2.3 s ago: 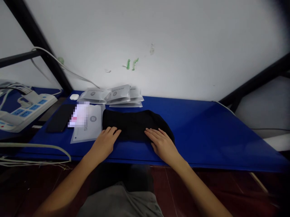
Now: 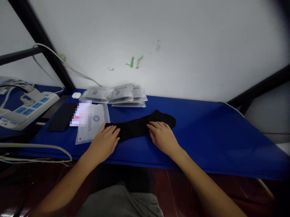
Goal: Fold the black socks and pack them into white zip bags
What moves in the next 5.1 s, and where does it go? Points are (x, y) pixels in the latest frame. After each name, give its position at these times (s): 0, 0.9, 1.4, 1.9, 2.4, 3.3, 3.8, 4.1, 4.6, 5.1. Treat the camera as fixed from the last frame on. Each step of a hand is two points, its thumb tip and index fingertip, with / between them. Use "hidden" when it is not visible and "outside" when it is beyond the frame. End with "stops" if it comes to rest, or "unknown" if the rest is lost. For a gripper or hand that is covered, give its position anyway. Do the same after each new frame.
black socks: (136, 128) (148, 131) (150, 125) (152, 121) (153, 119) (154, 121) (154, 121) (153, 121) (156, 125) (156, 122)
left hand: (118, 136)/(120, 129) (101, 132)/(110, 126) (137, 144)/(142, 133) (145, 146)/(150, 132) (141, 139)/(149, 133) (142, 137)/(152, 131) (148, 146)/(154, 135) (145, 145)/(152, 134) (146, 144)/(153, 139) (153, 126)/(151, 122)
right hand: (151, 130)/(146, 125) (159, 119)/(151, 120) (157, 119)/(153, 114) (157, 126)/(153, 121) (157, 133)/(153, 127) (157, 146)/(151, 134) (159, 144)/(152, 136) (159, 144)/(153, 136) (161, 148)/(156, 140) (159, 130)/(161, 125)

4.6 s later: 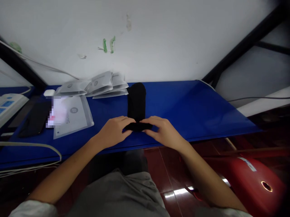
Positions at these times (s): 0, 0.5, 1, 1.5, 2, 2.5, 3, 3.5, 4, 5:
left hand: (130, 128)/(136, 123) (135, 110)/(133, 107) (135, 116)/(137, 115) (131, 121)/(138, 111) (129, 118)/(134, 113) (134, 117)/(132, 110) (136, 113)/(134, 112) (133, 129)/(137, 117) (130, 126)/(133, 125) (129, 104)/(127, 102)
right hand: (144, 129)/(139, 123) (141, 113)/(143, 108) (144, 116)/(140, 113) (142, 123)/(139, 111) (145, 120)/(139, 114) (142, 118)/(142, 111) (144, 113)/(143, 112) (139, 127)/(138, 114) (145, 128)/(140, 125) (137, 101)/(139, 100)

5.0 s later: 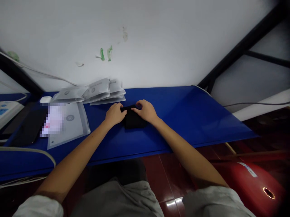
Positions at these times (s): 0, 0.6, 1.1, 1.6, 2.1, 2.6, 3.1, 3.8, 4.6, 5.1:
black socks: (134, 117) (127, 118) (130, 121) (129, 120) (129, 120) (129, 119) (129, 119) (130, 120) (136, 120) (140, 118)
white zip bag: (68, 124) (68, 124) (68, 124) (68, 124) (68, 124) (68, 124) (66, 123) (68, 126) (95, 114) (100, 114)
left hand: (126, 110)/(124, 108) (117, 116)/(116, 119) (112, 115)/(112, 117) (113, 117)/(113, 117) (113, 119)/(114, 118) (112, 120)/(113, 117) (92, 117)/(90, 113) (77, 133)/(80, 134) (93, 124)/(95, 124) (100, 122)/(102, 124)
right hand: (134, 107)/(136, 106) (130, 118)/(128, 115) (133, 114)/(129, 108) (125, 118)/(129, 107) (125, 118)/(128, 107) (127, 117)/(127, 109) (127, 118)/(126, 109) (128, 118)/(127, 110) (124, 121)/(122, 113) (112, 132)/(106, 123)

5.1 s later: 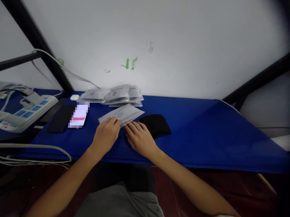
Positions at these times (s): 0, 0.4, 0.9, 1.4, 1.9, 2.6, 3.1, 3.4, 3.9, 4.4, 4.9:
black socks: (156, 125) (156, 125) (156, 125) (156, 125) (156, 125) (151, 127) (144, 142) (143, 142) (142, 140) (141, 141) (137, 146)
left hand: (119, 123)/(120, 125) (121, 124)/(122, 125) (111, 121)/(114, 121) (115, 125)/(117, 125) (117, 127)/(117, 128) (113, 121)/(112, 124) (114, 121)/(114, 124) (116, 122)/(115, 125) (116, 125)/(115, 126) stops
right hand: (128, 134)/(124, 125) (132, 128)/(129, 125) (131, 130)/(130, 131) (129, 128)/(128, 120) (127, 130)/(127, 120) (150, 129)/(149, 119) (144, 149)/(139, 136) (142, 151)/(138, 136) (141, 148)/(137, 134) (140, 149)/(136, 135) (136, 165)/(132, 139)

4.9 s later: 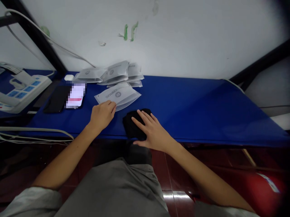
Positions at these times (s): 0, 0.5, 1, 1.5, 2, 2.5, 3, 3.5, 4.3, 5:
black socks: (136, 124) (133, 133) (130, 121) (128, 116) (127, 114) (126, 114) (125, 115) (124, 114) (117, 113) (116, 110)
white zip bag: (118, 96) (116, 96) (119, 97) (118, 97) (115, 96) (112, 97) (110, 97) (109, 96) (109, 98) (107, 100)
left hand: (114, 106)/(114, 108) (112, 106)/(111, 108) (113, 108)/(114, 110) (114, 106)/(115, 109) (114, 109)/(115, 110) (113, 107)/(115, 108) (111, 106)/(111, 108) (112, 106)/(114, 106) (110, 112)/(115, 111) (104, 116)/(113, 113)
right hand: (135, 141)/(132, 118) (147, 134)/(129, 125) (137, 123)/(125, 119) (133, 118)/(123, 116) (133, 115)/(123, 112) (137, 114)/(124, 105) (133, 114)/(122, 109) (126, 114)/(118, 112) (119, 104)/(114, 101) (106, 99)/(102, 97)

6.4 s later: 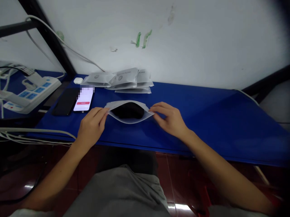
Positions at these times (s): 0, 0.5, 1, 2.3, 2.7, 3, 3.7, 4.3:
black socks: (128, 111) (140, 100) hidden hidden hidden hidden hidden hidden
white zip bag: (129, 112) (139, 99) (144, 99) (134, 103) (132, 103) (132, 104) (131, 108) (131, 109)
left hand: (106, 114)/(111, 110) (116, 100)/(117, 99) (121, 104)/(124, 103) (111, 104)/(115, 106) (106, 105)/(109, 107) (106, 109)/(109, 110) (114, 117)/(114, 111) (115, 117)/(115, 111)
right hand: (153, 112)/(148, 113) (166, 98)/(161, 92) (129, 103)/(124, 101) (150, 105)/(144, 106) (159, 106)/(152, 106) (159, 112)/(153, 110) (151, 115)/(150, 113) (150, 118)/(149, 115)

